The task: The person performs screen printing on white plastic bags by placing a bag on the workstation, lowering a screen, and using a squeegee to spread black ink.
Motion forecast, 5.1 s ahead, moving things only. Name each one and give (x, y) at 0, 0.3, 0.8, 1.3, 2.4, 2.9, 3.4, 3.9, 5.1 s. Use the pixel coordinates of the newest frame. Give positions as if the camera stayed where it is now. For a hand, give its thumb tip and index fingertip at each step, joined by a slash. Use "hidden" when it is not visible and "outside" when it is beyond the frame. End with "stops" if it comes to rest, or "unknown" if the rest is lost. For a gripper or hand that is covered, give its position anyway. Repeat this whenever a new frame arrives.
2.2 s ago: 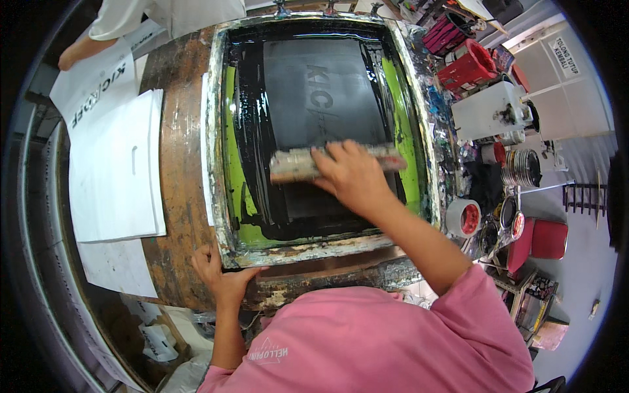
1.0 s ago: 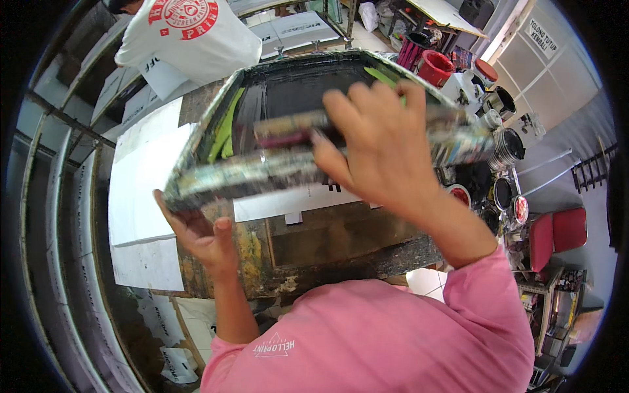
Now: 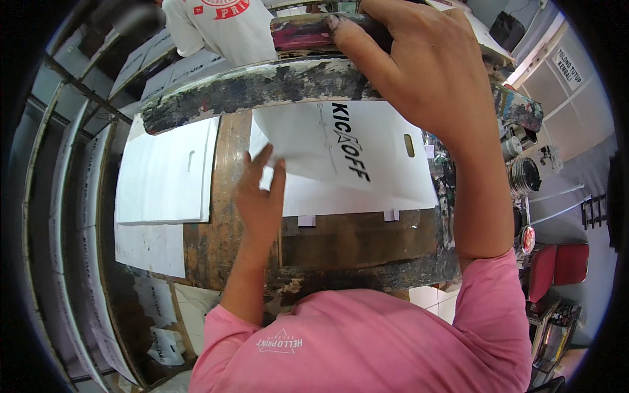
wooden squeegee: (388, 34) (384, 40) (387, 41) (383, 204) (352, 181) (361, 218) (365, 92) (362, 55) (351, 41)
screen printing frame: (339, 81) (336, 85) (335, 84) (341, 141) (340, 152) (343, 150) (325, 124) (333, 91) (300, 88)
white plastic bag: (334, 152) (324, 152) (204, 175) (176, 165) (176, 165) hidden hidden hidden hidden
white plastic bag: (354, 201) (354, 201) (354, 201) (354, 201) (354, 201) (354, 201) (354, 201) (341, 162) (250, 202)
left hand: (281, 168)/(265, 153) (228, 181)/(216, 169) (158, 197)/(140, 190) (277, 244)/(248, 212) (283, 258)/(257, 228) (284, 249)/(256, 222) (268, 190)/(209, 158) (301, 230)/(264, 204) (164, 220)/(154, 209)
right hand: (341, 29)/(391, 53) (342, 31)/(390, 50) (346, 40)/(370, 11) (366, 217)/(354, 188) (335, 195)/(335, 172) (342, 230)/(348, 211) (339, 100)/(359, 79) (319, 38)/(373, 61) (334, 44)/(355, 22)

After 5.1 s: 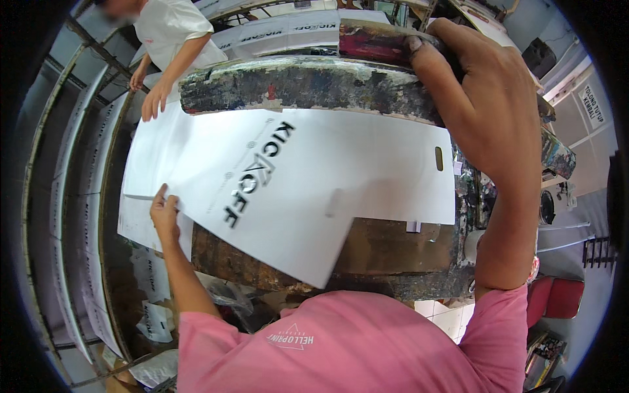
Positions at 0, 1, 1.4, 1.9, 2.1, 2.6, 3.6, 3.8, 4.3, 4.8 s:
wooden squeegee: (432, 51) (382, 238) (378, 125) (377, 80) (370, 98) (389, 227) (447, 45) (453, 43) (434, 34) (437, 45)
screen printing frame: (369, 86) (371, 155) (366, 158) (373, 152) (369, 154) (380, 151) (407, 79) (415, 75) (370, 73) (378, 89)
white plastic bag: (270, 192) (207, 170) (207, 170) (207, 170) (207, 170) (207, 170) hidden hidden hidden hidden
white plastic bag: (393, 172) hidden hidden hidden hidden hidden (371, 158) (376, 159) (323, 151) (229, 190)
left hand: (175, 198)/(165, 185) (299, 253)/(269, 221) (301, 263)/(267, 227) (305, 262)/(266, 229) (307, 259)/(264, 224) (303, 243)/(261, 213) (326, 222)/(292, 193) (328, 182)/(298, 157) (228, 181)/(214, 169) (154, 175)/(142, 159)
right hand: (420, 50)/(435, 32) (361, 250)/(366, 222) (357, 133)/(362, 117) (351, 80)/(362, 74) (346, 103)/(355, 95) (363, 236)/(376, 217) (417, 26)/(456, 63) (423, 20)/(456, 60) (415, 26)/(436, 29) (415, 47)/(432, 27)

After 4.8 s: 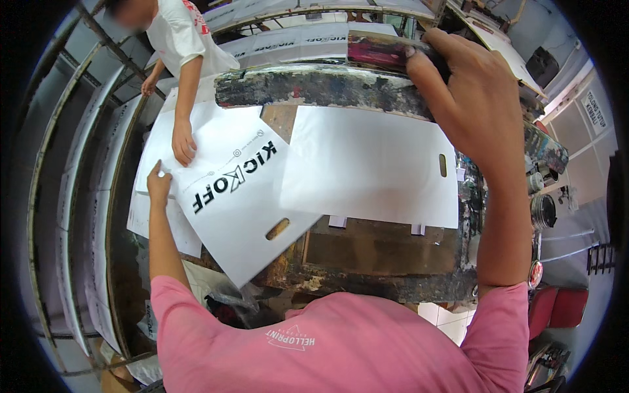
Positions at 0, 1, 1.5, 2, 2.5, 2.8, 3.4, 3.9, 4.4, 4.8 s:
wooden squeegee: (432, 55) (384, 227) (379, 116) (397, 180) (393, 235) (389, 232) (387, 132) (391, 134) (424, 214) (462, 117)
screen printing frame: (383, 93) (376, 164) (374, 162) (380, 157) (382, 156) (381, 160) (375, 167) (380, 162) (400, 153) (433, 137)
white plastic bag: (241, 192) (160, 107) hidden hidden hidden hidden hidden hidden hidden hidden
white plastic bag: (371, 165) hidden hidden hidden hidden hidden hidden hidden hidden (379, 190)
left hand: (168, 174)/(157, 157) (308, 258)/(282, 223) (309, 262)/(282, 226) (311, 252)/(285, 219) (308, 246)/(278, 208) (306, 248)/(279, 213) (305, 263)/(278, 225) (308, 255)/(279, 216) (292, 220)/(258, 185) (324, 217)/(292, 185)
right hand: (413, 57)/(429, 40) (366, 241)/(369, 214) (358, 122)/(368, 111) (372, 183)/(385, 176) (370, 245)/(377, 228) (367, 243)/(372, 220) (365, 138)/(370, 124) (368, 138)/(380, 135) (390, 221)/(405, 198) (426, 103)/(443, 99)

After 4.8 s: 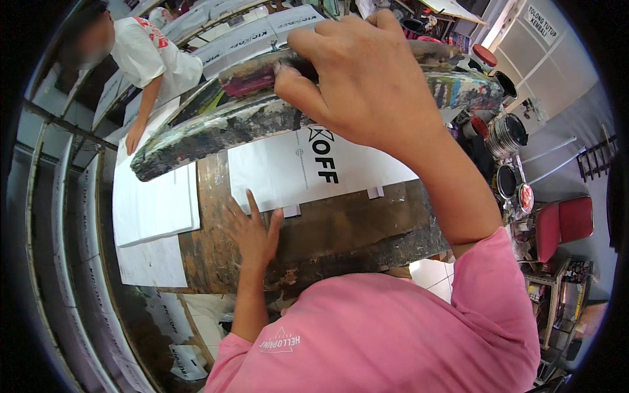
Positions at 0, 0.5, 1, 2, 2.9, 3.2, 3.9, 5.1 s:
wooden squeegee: (339, 63) (303, 24) (313, 22) (311, 16) (358, 183) (319, 89) (318, 123) (314, 67)
screen printing frame: (314, 98) (276, 75) (262, 84) (268, 70) (307, 133) (315, 138) (314, 141) (282, 104)
white plastic bag: (319, 167) (315, 152) (305, 147) (231, 183) (137, 117) (137, 117) (137, 117) hidden
left hand: (280, 212)/(241, 191) (299, 219)/(256, 201) (299, 213)/(257, 199) (162, 213)/(149, 210) (272, 242)/(244, 223) (283, 252)/(243, 222) (280, 255)/(248, 238) (271, 201)/(219, 181)
right hand: (286, 69)/(313, 56) (270, 25)/(317, 28) (295, 32)/(307, 13) (284, 20)/(300, 0) (348, 187)/(328, 168) (312, 99)/(299, 87) (299, 139)/(304, 123) (273, 87)/(295, 59)

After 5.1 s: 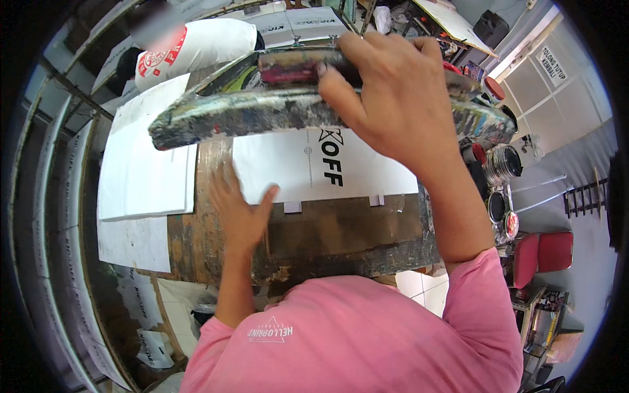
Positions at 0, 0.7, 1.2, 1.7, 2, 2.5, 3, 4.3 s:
wooden squeegee: (369, 71) (364, 22) (353, 16) (355, 23) (362, 28) (364, 152) (345, 214) (366, 200)
screen printing frame: (329, 98) (334, 60) (313, 60) (315, 64) (319, 67) (330, 118) (327, 142) (322, 126)
white plastic bag: (324, 165) (325, 138) (309, 135) (223, 169) (188, 176) (169, 110) (169, 110) hidden
left hand: (275, 194)/(223, 165) (290, 201)/(255, 181) (227, 170)/(219, 155) (139, 190)/(137, 181) (127, 182)/(119, 180) (239, 200)/(202, 162) (271, 249)/(239, 226) (270, 232)/(232, 202)
right hand: (326, 79)/(350, 58) (321, 9)/(364, 30) (331, 13)/(366, 27) (327, 26)/(346, 7) (324, 29)/(346, 11) (329, 163)/(342, 98) (328, 230)/(326, 203) (344, 212)/(350, 191)

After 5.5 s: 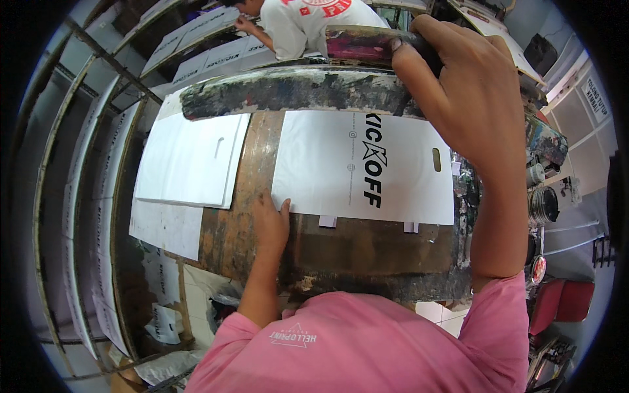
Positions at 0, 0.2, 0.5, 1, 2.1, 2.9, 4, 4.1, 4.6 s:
wooden squeegee: (428, 51) (427, 51) (428, 50) (426, 49) (429, 63) (421, 169) (376, 130) (380, 166) (383, 220)
screen printing frame: (369, 90) (369, 93) (359, 94) (363, 91) (372, 101) (382, 133) (367, 159) (369, 159) (373, 156)
white plastic bag: (362, 165) (364, 164) (361, 165) (362, 163) (239, 168) (223, 106) stops
left hand: (293, 204)/(268, 189) (285, 200)/(272, 186) (282, 195)/(274, 191) (276, 179)/(273, 187) (166, 159)/(167, 165) (260, 206)/(235, 152) (298, 260)/(276, 226) (297, 257)/(276, 226) (300, 248)/(279, 219)
right hand: (403, 53)/(419, 29) (404, 53)/(421, 33) (405, 53)/(420, 41) (406, 50)/(437, 60) (402, 65)/(420, 45) (393, 181)/(406, 130) (358, 138)/(362, 123) (362, 177)/(363, 156) (360, 232)/(371, 216)

